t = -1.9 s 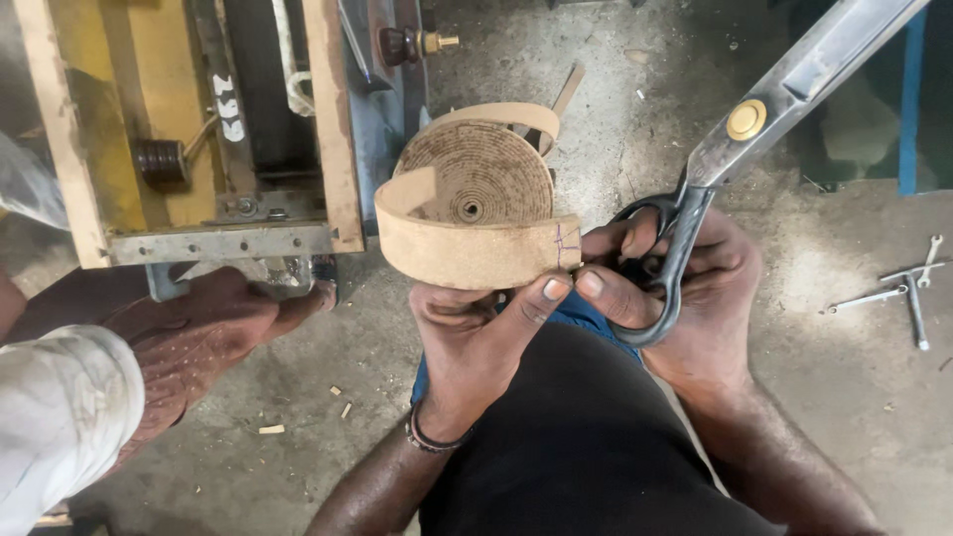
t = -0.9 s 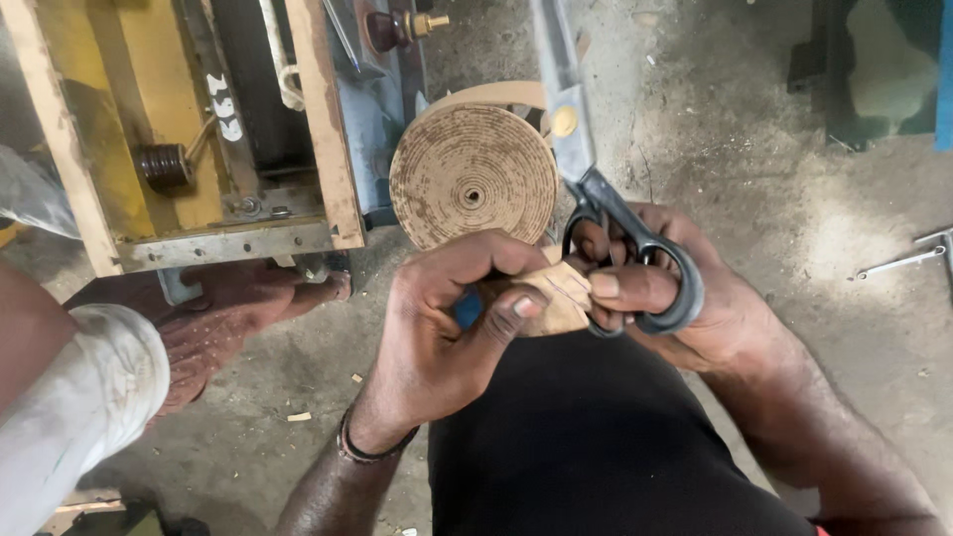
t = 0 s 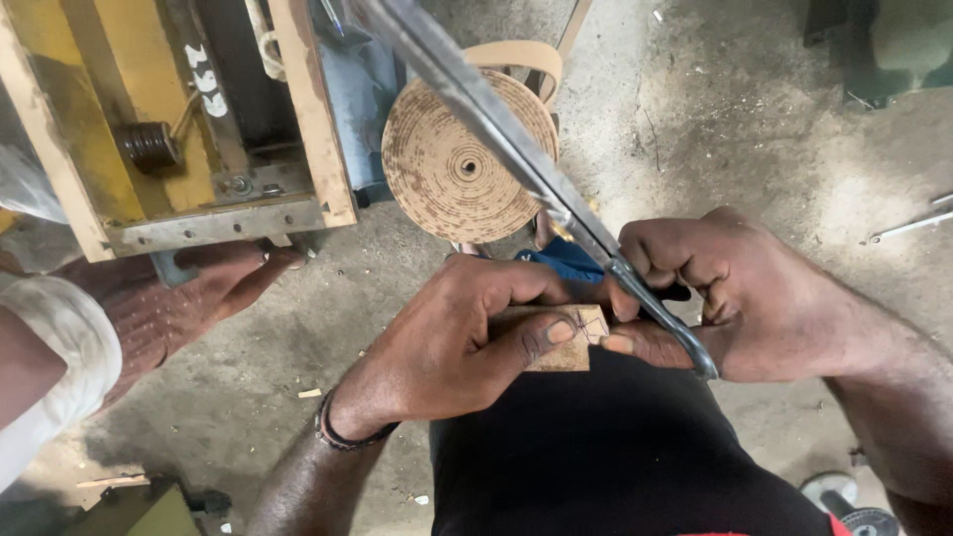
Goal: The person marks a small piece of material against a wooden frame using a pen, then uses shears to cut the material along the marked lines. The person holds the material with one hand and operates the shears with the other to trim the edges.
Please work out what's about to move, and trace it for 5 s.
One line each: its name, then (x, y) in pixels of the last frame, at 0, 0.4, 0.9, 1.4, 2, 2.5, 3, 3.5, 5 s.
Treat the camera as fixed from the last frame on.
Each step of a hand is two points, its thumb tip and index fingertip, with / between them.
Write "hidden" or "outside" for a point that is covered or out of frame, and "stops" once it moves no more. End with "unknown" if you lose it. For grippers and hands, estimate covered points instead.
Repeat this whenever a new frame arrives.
large black-handled shears: (563, 213) (551, 269) (661, 181) (603, 299) (626, 321) (631, 350) (626, 348) (675, 197) (578, 146)
tan cork strip: (548, 337) (560, 370) (498, 279) (502, 264) (538, 294) (540, 337) (537, 334) (490, 279) (534, 288)
left hand: (568, 332)/(560, 338) (576, 373)/(569, 362) (506, 269)/(505, 266) (514, 246)/(504, 247) (535, 308)/(524, 294) (534, 347)/(530, 327) (523, 343)/(513, 332) (489, 271)/(482, 258) (565, 296)/(556, 272)
right hand: (621, 352)/(634, 318) (637, 385)/(643, 360) (668, 346)/(654, 306) (703, 447)/(645, 364) (665, 473)/(681, 354) (657, 471)/(687, 361) (657, 470)/(687, 365) (679, 350)/(689, 297) (572, 295)/(584, 266)

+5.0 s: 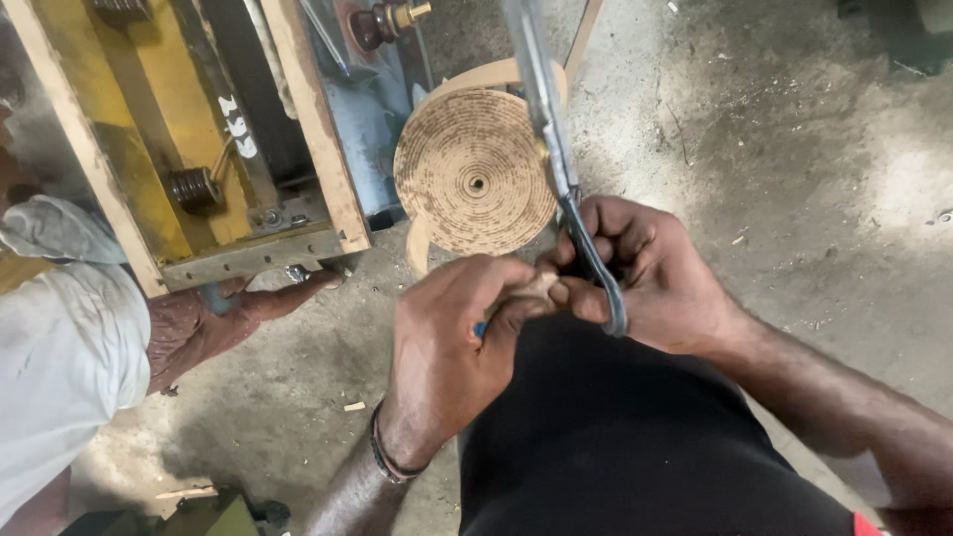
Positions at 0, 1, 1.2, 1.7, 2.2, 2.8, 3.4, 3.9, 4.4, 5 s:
large black-handled shears: (554, 149) (655, 84) (598, 113) (589, 121) (672, 103) (681, 253) (654, 295) (647, 290) stops
tan cork strip: (521, 290) (524, 266) (521, 265) (428, 259) (546, 230) (491, 171) (509, 165) (505, 159) (500, 151) (495, 156)
left hand: (549, 296)/(537, 274) (556, 266)/(535, 235) (572, 271)/(555, 235) (577, 296)/(572, 235) (546, 271)/(526, 253) (532, 242)/(543, 252) (560, 239)/(549, 261) (559, 242)/(550, 260) (552, 242)/(544, 258) (550, 246)/(543, 260)
right hand: (563, 294)/(572, 265) (617, 247)/(634, 216) (589, 259)/(618, 232) (588, 272)/(601, 243) (617, 234)/(626, 215) (762, 339)/(689, 318) (775, 426)/(717, 366) (773, 421)/(727, 359) (767, 413)/(728, 362) (757, 411)/(741, 367)

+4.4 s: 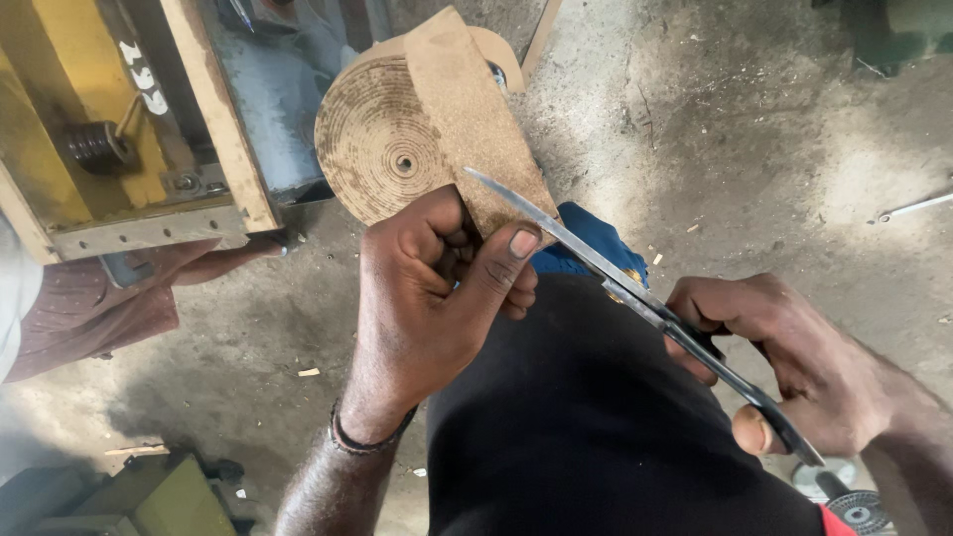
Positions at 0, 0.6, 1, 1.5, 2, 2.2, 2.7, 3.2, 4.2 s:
large black-handled shears: (625, 287) (623, 287) (626, 298) (626, 296) (621, 291) (617, 287) (620, 279) (618, 279) (673, 83)
tan cork strip: (474, 122) (468, 127) (467, 145) (460, 142) (457, 150) (459, 146) (454, 141) (454, 153) (491, 169)
left hand: (526, 231)/(518, 248) (523, 236)/(516, 251) (526, 257)/(512, 273) (527, 259)/(522, 271) (521, 260)/(510, 281) (519, 260)/(503, 293) (518, 258)/(513, 284) (521, 260)/(512, 285) (566, 299)/(558, 288)
right hand: (742, 431)/(705, 366) (732, 425)/(718, 372) (721, 430)/(723, 373) (725, 430)/(739, 375) (730, 430)/(725, 354) (728, 430)/(724, 352) (729, 425)/(734, 347) (728, 420)/(731, 342) (631, 301)/(650, 256)

